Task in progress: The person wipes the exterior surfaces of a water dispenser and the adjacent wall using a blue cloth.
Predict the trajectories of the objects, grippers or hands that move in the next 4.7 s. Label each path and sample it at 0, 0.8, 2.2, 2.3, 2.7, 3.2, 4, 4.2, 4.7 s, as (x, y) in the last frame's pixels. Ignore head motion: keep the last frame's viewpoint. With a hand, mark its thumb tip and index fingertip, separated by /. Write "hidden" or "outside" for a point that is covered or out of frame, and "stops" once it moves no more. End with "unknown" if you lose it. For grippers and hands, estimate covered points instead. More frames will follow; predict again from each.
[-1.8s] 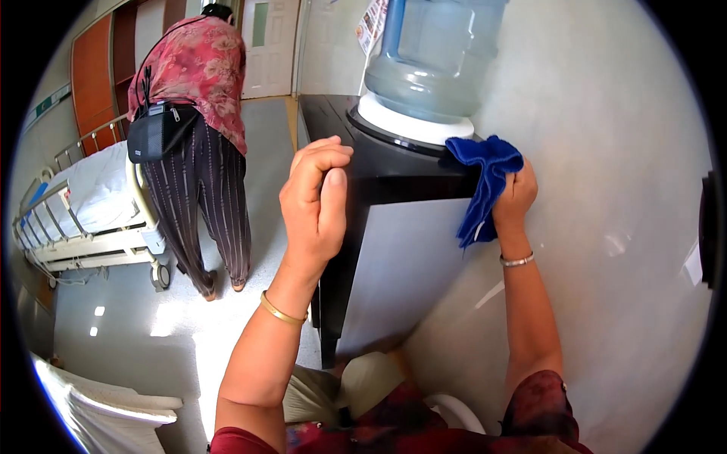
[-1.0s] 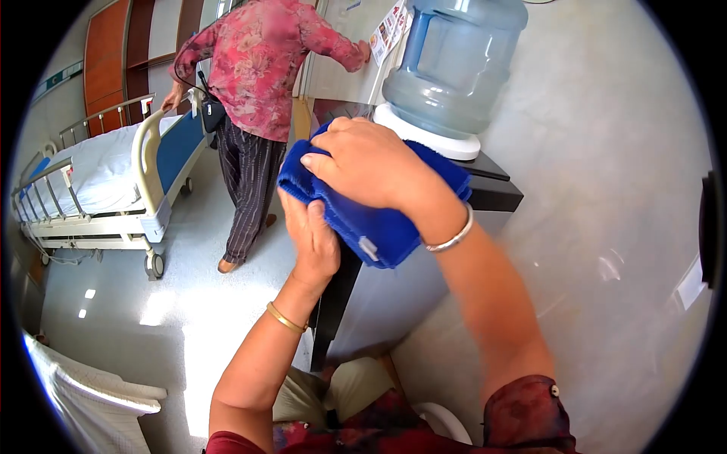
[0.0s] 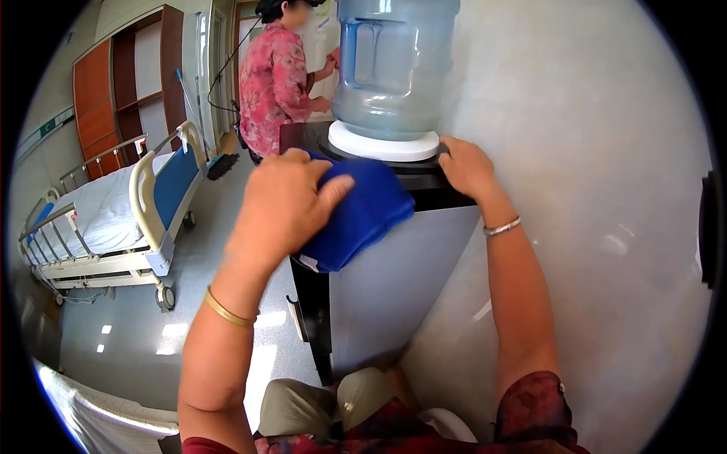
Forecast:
blue cloth: (346, 212) (311, 141) (296, 143) (300, 146) (321, 179) (384, 178) (410, 180) (370, 176) (347, 176)
left hand: (343, 188)/(318, 173) (304, 129)/(304, 123) (294, 128)/(287, 128) (297, 133)/(290, 133) (320, 156)/(311, 154) (387, 158)/(374, 150) (415, 158)/(402, 149) (373, 151)/(362, 143) (355, 152)/(348, 143)
right hand: (449, 147)/(448, 147) (442, 146)/(441, 149) (441, 143)/(441, 149) (440, 143)/(440, 147) (440, 141)/(438, 148) (437, 136)/(439, 140) (445, 138)/(439, 136) stops

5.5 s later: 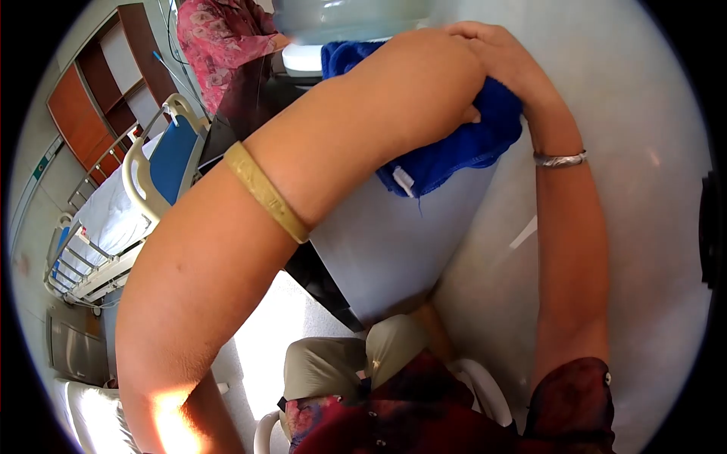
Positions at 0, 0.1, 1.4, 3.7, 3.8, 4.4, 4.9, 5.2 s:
blue cloth: (443, 136) (437, 131) (382, 113) (328, 294) (313, 276) (351, 272) (337, 298) (270, 208)
left hand: (464, 110)/(456, 86) (455, 108)/(452, 79) (458, 128)/(457, 91) (341, 308)/(354, 293) (326, 293)/(344, 278) (355, 278)/(372, 263) (347, 304)/(360, 288) (307, 243)/(323, 209)

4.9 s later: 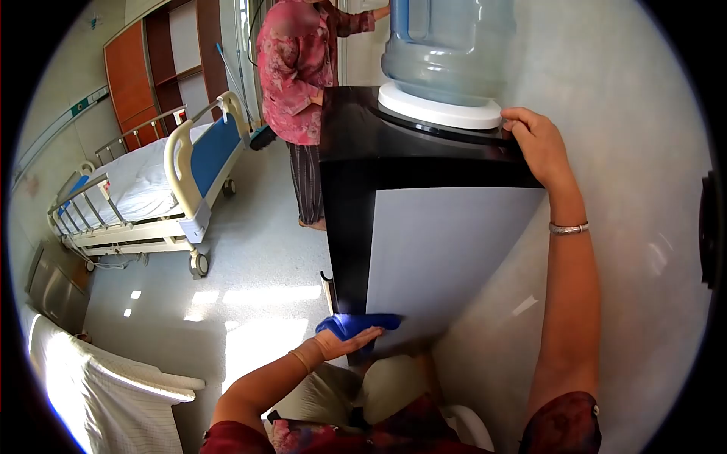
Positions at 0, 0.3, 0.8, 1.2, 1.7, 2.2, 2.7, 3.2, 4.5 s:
blue cloth: (354, 325) (337, 227) (363, 181) (358, 123) (356, 100) (354, 92) (351, 103) (365, 147) (378, 167)
left hand: (363, 332)/(379, 320) (361, 266)/(387, 240) (393, 131)/(371, 121) (370, 101)/(356, 95) (359, 89)/(346, 84) (353, 84)/(339, 82) (372, 89)/(371, 79) (386, 122)/(379, 107) (423, 186)/(440, 145)

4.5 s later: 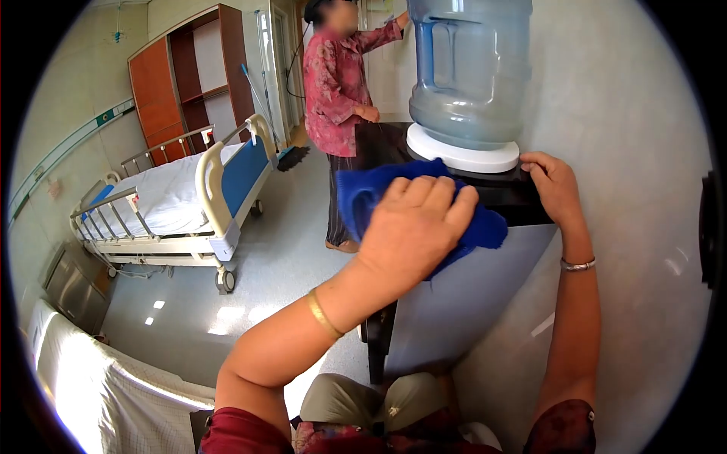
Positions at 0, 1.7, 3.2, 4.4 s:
blue cloth: (411, 210) (364, 307) (363, 232) (370, 364)
left hand: (449, 226)/(465, 192) (369, 300)/(375, 289) (357, 220)/(362, 218) (368, 356)/(370, 354)

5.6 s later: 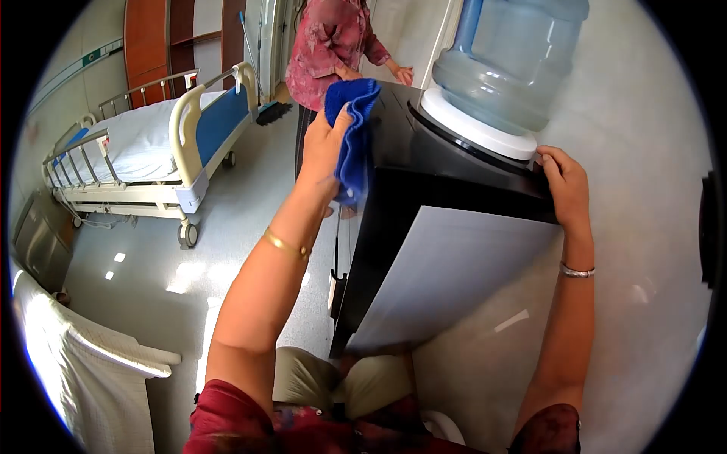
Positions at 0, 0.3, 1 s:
blue cloth: (352, 131) (338, 178) (414, 166)
left hand: (347, 107)/(353, 109) (339, 157)/(349, 155) (453, 145)/(447, 123)

